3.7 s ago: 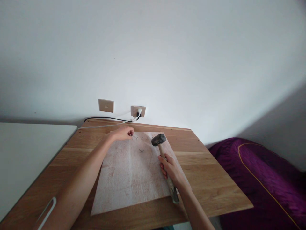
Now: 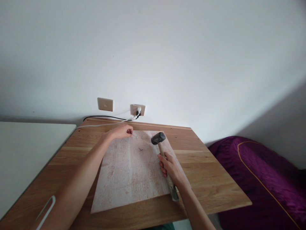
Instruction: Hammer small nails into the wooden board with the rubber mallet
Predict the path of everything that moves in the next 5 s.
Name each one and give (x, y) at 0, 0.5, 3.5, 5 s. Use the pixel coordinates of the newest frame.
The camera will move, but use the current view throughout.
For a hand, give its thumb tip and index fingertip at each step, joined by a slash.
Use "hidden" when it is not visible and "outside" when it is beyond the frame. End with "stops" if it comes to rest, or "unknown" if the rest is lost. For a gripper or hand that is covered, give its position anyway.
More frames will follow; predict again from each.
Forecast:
rubber mallet with wooden handle: (162, 151) (162, 151) (162, 151) (142, 142)
right hand: (157, 155)/(161, 160) (157, 155)/(161, 160) (157, 155)/(162, 160) (140, 144)/(140, 148)

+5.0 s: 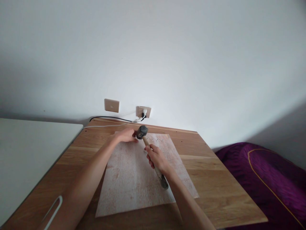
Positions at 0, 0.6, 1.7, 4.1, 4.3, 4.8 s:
rubber mallet with wooden handle: (147, 144) (146, 145) (154, 145) (148, 145) (157, 147) (164, 154)
left hand: (137, 141)/(135, 140) (136, 142)/(138, 138) (138, 139)/(137, 139) (136, 143)/(135, 138) (140, 140)/(141, 138) (142, 151)/(145, 152)
right hand: (146, 146)/(145, 150) (145, 147)/(145, 151) (152, 147)/(150, 151) (146, 147)/(146, 152) (155, 150)/(154, 155) (163, 155)/(161, 159)

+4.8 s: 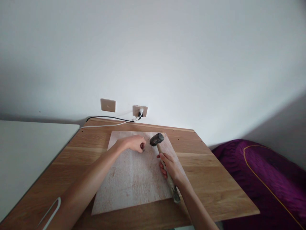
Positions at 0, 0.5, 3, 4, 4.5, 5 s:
small metal nail: (143, 149) (131, 133) (131, 136) stops
left hand: (139, 150)/(142, 151) (127, 135)/(131, 134) (132, 138)/(131, 139) stops

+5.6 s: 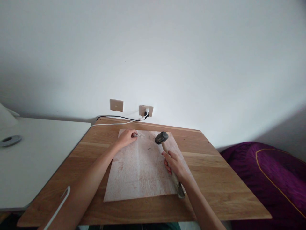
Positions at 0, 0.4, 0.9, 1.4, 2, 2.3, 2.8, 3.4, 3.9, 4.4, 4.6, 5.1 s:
rubber mallet with wooden handle: (165, 149) (147, 138) (151, 139) (147, 140) (149, 136) (150, 137) (148, 136) (149, 137) (160, 145) (167, 151) stops
small metal nail: (149, 148) (149, 148) (149, 148) (149, 148) (149, 148) (149, 148) (149, 148) (149, 148) (149, 148) (149, 148) (149, 148) (141, 140)
left hand: (136, 137)/(137, 136) (138, 139)/(137, 131) (136, 136)/(137, 137) (139, 138)/(138, 133) (139, 139)/(138, 130) (138, 136)/(137, 136) (140, 138)/(138, 133) (138, 137)/(138, 134) (140, 137)/(138, 132) (150, 150)/(153, 153) (147, 148)/(151, 147) (139, 142)/(145, 141)
right hand: (162, 152)/(164, 157) (145, 138)/(145, 145) (151, 139)/(150, 145) (145, 141)/(145, 146) (147, 137)/(146, 142) (148, 138)/(147, 143) (147, 137)/(145, 142) (149, 138)/(146, 144) (159, 147)/(157, 152) (166, 151)/(165, 156) stops

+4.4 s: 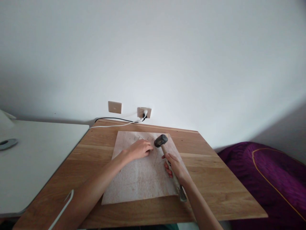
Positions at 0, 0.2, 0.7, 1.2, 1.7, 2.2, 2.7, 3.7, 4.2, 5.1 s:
rubber mallet with wooden handle: (165, 153) (165, 152) (166, 152) (166, 152) (166, 153) (166, 152) (166, 152) (146, 140) (146, 144) (151, 148)
small metal nail: (147, 149) (147, 149) (140, 142) (130, 135) stops
left hand: (148, 152)/(151, 154) (145, 149)/(150, 149) (137, 144)/(143, 142) (129, 137)/(131, 135) (131, 137)/(131, 136) (131, 137)/(129, 137) (131, 138)/(130, 138) (131, 142)/(132, 133) (130, 138)/(130, 139) (131, 138)/(129, 139)
right hand: (164, 153)/(163, 158) (164, 153)/(163, 158) (165, 153)/(163, 158) (165, 153)/(163, 158) (165, 153)/(163, 158) (165, 153)/(163, 158) (165, 153)/(163, 158) (144, 141)/(143, 147) (144, 144)/(144, 149) (149, 148)/(148, 153)

